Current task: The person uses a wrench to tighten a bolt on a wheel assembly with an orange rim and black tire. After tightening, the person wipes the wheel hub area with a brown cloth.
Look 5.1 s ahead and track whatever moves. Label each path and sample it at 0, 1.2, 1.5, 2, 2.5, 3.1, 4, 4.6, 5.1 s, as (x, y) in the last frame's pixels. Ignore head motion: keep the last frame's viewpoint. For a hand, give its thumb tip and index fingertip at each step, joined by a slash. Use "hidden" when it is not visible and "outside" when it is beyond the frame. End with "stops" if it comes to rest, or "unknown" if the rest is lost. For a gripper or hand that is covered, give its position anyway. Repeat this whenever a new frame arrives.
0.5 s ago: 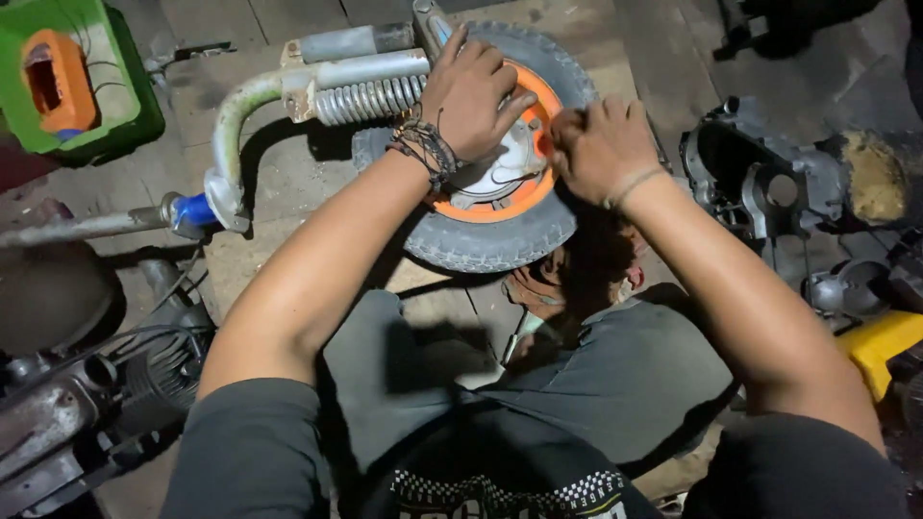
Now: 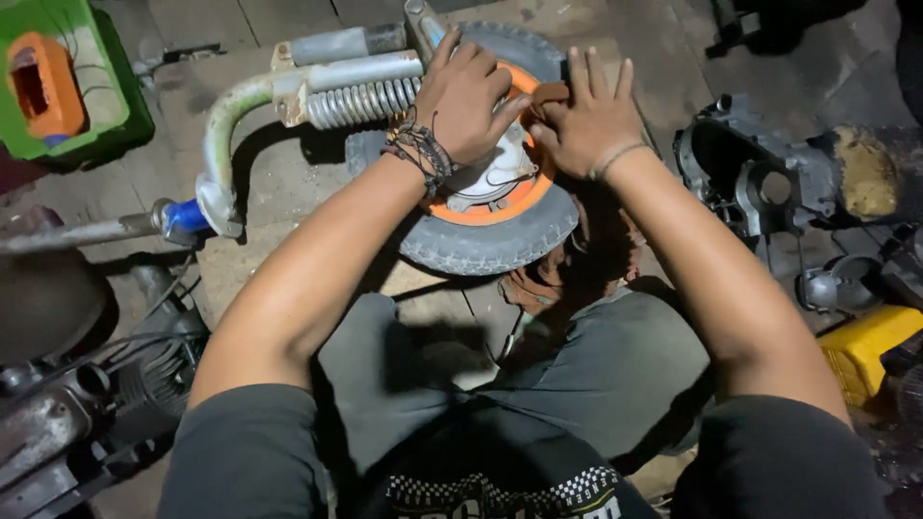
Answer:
brown cloth: (580, 238) (561, 242) (585, 217) (564, 240) (557, 248) (617, 189) (620, 185) (623, 183) (620, 172)
right hand: (527, 126)/(539, 106) (511, 109)/(520, 86) (549, 151)/(557, 127) (525, 118)/(530, 96) (505, 92)/(512, 82) (533, 196)/(530, 180) (515, 225)/(499, 207) (502, 218)/(501, 213) (513, 201)/(517, 192)

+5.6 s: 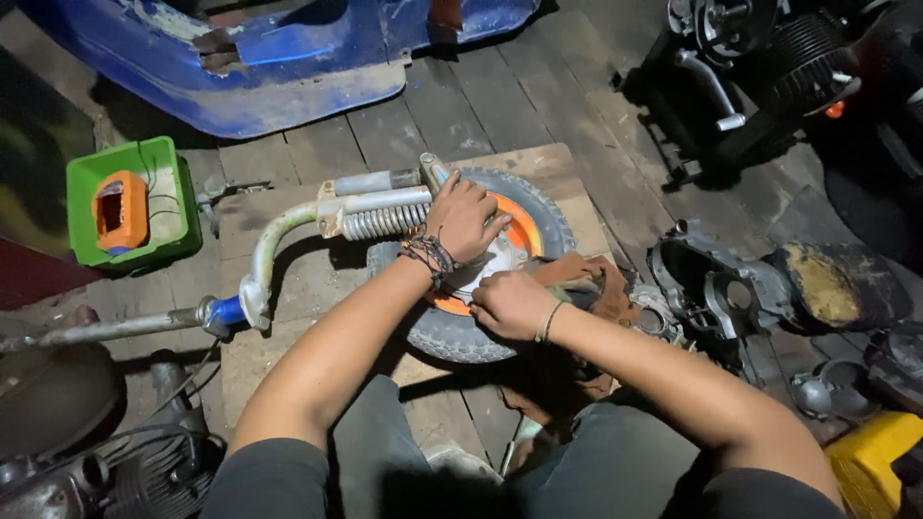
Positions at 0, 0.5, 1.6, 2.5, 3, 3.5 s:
brown cloth: (588, 284) (593, 277) (590, 287) (586, 293) (575, 344) (594, 288)
right hand: (477, 314)/(484, 309) (501, 293)/(510, 291) (472, 309)/(484, 303) (476, 319)/(473, 309) (530, 258)/(514, 273) (502, 305)/(508, 300)

